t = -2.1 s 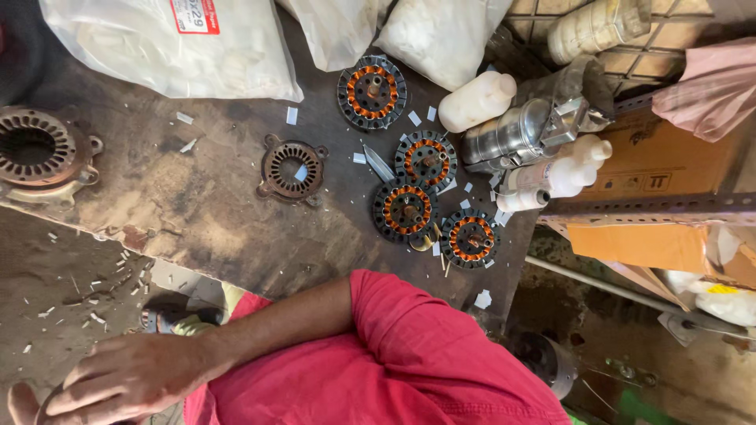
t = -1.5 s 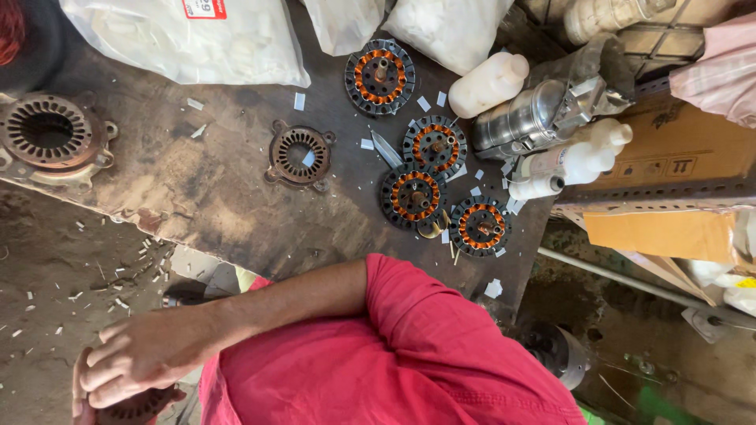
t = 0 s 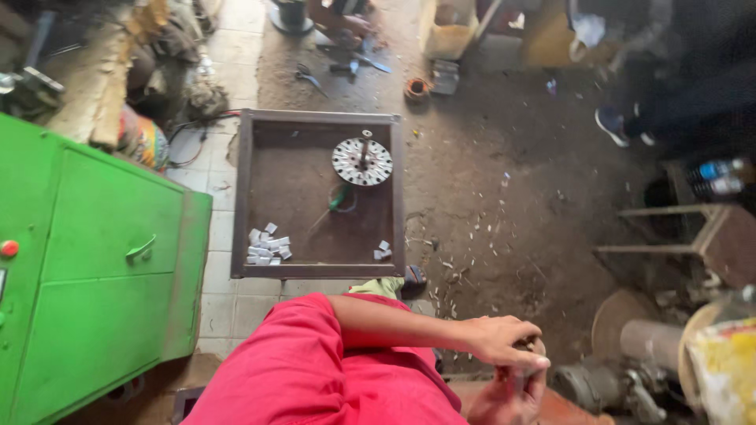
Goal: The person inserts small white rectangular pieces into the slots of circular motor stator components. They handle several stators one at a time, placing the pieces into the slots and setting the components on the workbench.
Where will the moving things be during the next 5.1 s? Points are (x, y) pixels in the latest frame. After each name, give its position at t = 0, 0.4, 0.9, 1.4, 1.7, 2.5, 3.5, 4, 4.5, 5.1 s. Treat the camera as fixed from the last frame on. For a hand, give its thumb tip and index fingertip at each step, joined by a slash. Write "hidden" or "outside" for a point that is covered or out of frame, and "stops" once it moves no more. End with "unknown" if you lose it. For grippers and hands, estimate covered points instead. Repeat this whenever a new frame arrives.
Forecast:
round slotted stator core: (524, 352) (516, 350) (517, 366) (542, 342) (545, 338) (541, 332) (526, 327) (525, 297) (537, 299) (534, 308)
left hand: (538, 364)/(537, 336) (533, 348)/(542, 344) (537, 354)/(545, 348) (549, 332)/(569, 333) (544, 320)/(561, 325) (550, 273)/(584, 274) (499, 314)/(526, 308) (513, 305)/(537, 292) (512, 309)/(552, 290) (497, 332)/(556, 301)
right hand: (517, 370)/(526, 350) (533, 367)/(528, 341) (530, 393)/(531, 372) (550, 367)/(557, 340) (553, 361)/(557, 329) (549, 363)/(553, 336) (545, 366)/(548, 325) (534, 333)/(541, 320) (516, 326)/(548, 328) (515, 324)/(546, 335)

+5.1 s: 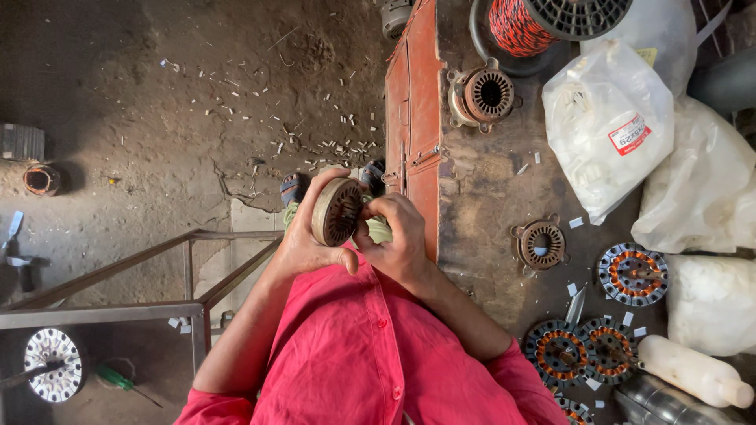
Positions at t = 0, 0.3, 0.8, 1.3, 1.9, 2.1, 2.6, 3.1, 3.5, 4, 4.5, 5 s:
round slotted stator core: (338, 213) (333, 213) (375, 193) (413, 167) (436, 194) (448, 202) (508, 87) (497, 81) stops
flanged stator with white slot inserts: outside outside outside outside outside outside outside outside (472, 91) (368, 190) (357, 187) (364, 189)
left hand: (350, 271)/(342, 171) (336, 272)/(337, 167) (368, 184)/(390, 167) (410, 169)/(423, 158) (438, 204)/(449, 172) (456, 207)/(463, 191) (400, 183)/(411, 180) (377, 175)/(386, 173) (365, 143)/(388, 123) (342, 163)/(373, 158) (345, 171)/(360, 152) (350, 174)/(367, 157)
right hand: (362, 221)/(371, 205) (373, 226)/(380, 206) (424, 223)/(444, 195) (481, 225)/(503, 203) (457, 225)/(482, 181) (438, 232)/(489, 180) (490, 99)/(540, 62) outside (529, 84)/(475, 68) (383, 177)/(387, 157) (369, 178)/(373, 165) (374, 182)/(384, 169)

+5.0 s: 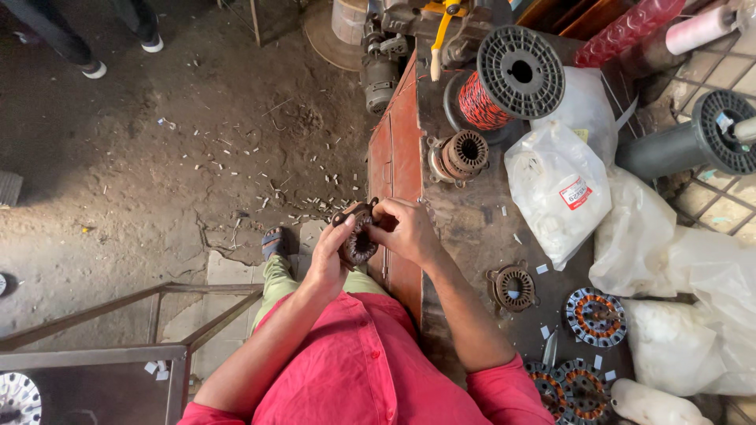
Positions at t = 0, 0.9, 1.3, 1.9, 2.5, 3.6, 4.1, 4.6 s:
flanged stator with white slot inserts: (358, 234) (358, 243) (391, 247) (378, 257) (371, 238) (432, 252) (455, 250) (463, 274)
left hand: (346, 220)/(361, 207) (350, 228)/(361, 220) (386, 240)/(390, 223) (371, 243)/(377, 239) (362, 221)/(371, 215) (446, 243)/(434, 249) (451, 259)/(457, 245) (453, 290)/(476, 250)
right hand: (367, 228)/(376, 217) (370, 237)/(376, 226) (403, 247)/(410, 243) (384, 255)/(397, 257) (391, 234)/(395, 220) (443, 268)/(447, 263) (452, 268)/(476, 244) (465, 291)/(486, 265)

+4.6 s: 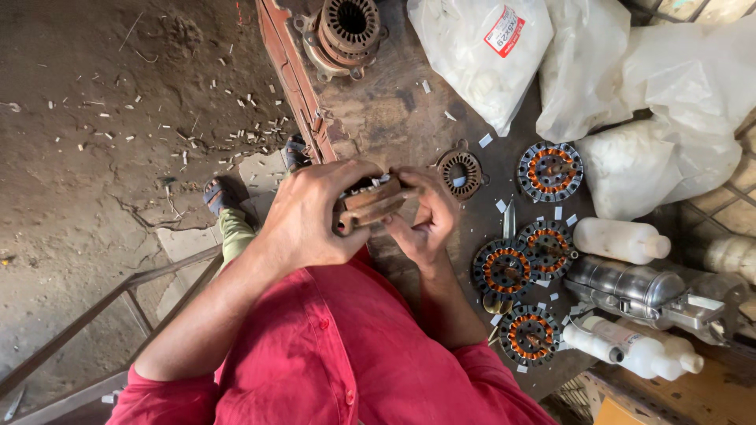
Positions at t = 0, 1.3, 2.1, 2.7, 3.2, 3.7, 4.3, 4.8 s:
flanged stator with white slot inserts: (371, 202) (235, 199) (191, 201) (189, 262) (186, 264) (195, 251) (197, 225) (182, 206)
left hand: (363, 226)/(376, 168) (209, 219)/(239, 146) (188, 233)/(169, 149) (254, 295)/(142, 272) (235, 281)/(152, 276) (261, 299)/(158, 258) (142, 297)/(111, 171) (175, 250)/(151, 151)
right hand: (385, 215)/(402, 175) (279, 242)/(278, 207) (223, 233)/(216, 221) (246, 261)/(235, 253) (250, 266)/(239, 255) (253, 313)/(232, 241) (245, 251)/(254, 217) (247, 233)/(243, 212)

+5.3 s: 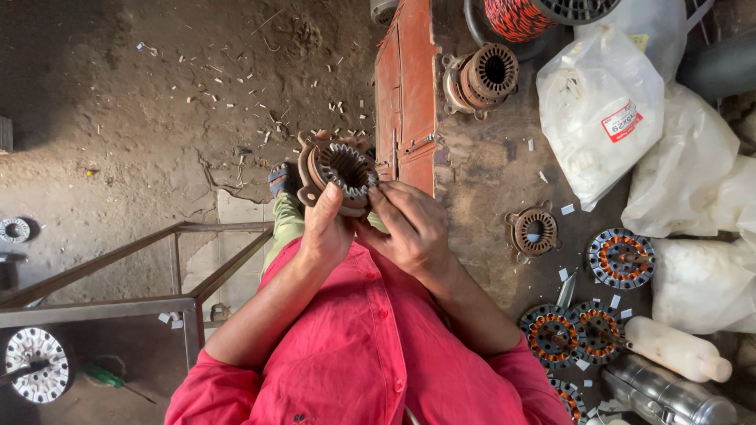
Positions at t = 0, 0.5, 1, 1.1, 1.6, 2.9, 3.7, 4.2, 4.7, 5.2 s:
flanged stator with white slot inserts: (338, 176) (332, 177) (333, 204) (336, 209) (348, 224) (342, 204) (333, 207) (334, 224) (319, 224) (336, 242)
left hand: (332, 189)/(323, 135) (341, 190)/(314, 137) (337, 238)/(327, 146) (346, 245)/(333, 152) (366, 256)/(348, 165) (361, 236)/(328, 149) (345, 243)/(314, 152) (358, 256)/(316, 175) (345, 268)/(287, 183) (373, 291)/(320, 205)
right hand: (357, 219)/(374, 187) (353, 221)/(367, 192) (382, 217)/(391, 207) (380, 218)/(394, 210) (378, 225)/(391, 213) (378, 228)/(375, 213) (375, 226)/(389, 206) (368, 229)/(379, 218) (374, 248)/(383, 205) (375, 247)/(386, 207)

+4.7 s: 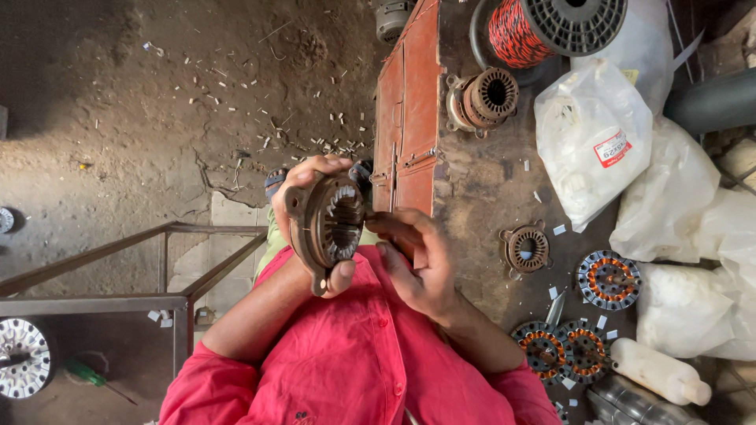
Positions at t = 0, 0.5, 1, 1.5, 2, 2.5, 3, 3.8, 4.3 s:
flanged stator with white slot inserts: (330, 222) (346, 240) (352, 246) (365, 198) (364, 135) (359, 135) (368, 148) (369, 154) (422, 176)
left hand: (353, 266)/(305, 179) (378, 290)/(335, 202) (379, 290)/(353, 207) (388, 249)/(373, 141) (344, 117)/(373, 94) (335, 132)/(359, 88) (356, 164)/(370, 104) (363, 176)/(369, 112) (416, 195)/(425, 137)
right hand: (380, 251)/(392, 209) (381, 249)/(396, 210) (378, 248)/(383, 185) (385, 203)/(381, 156) (380, 158)/(392, 119) (385, 167)/(397, 153) (385, 170)/(407, 135) (383, 179)/(402, 142) (432, 207)/(451, 159)

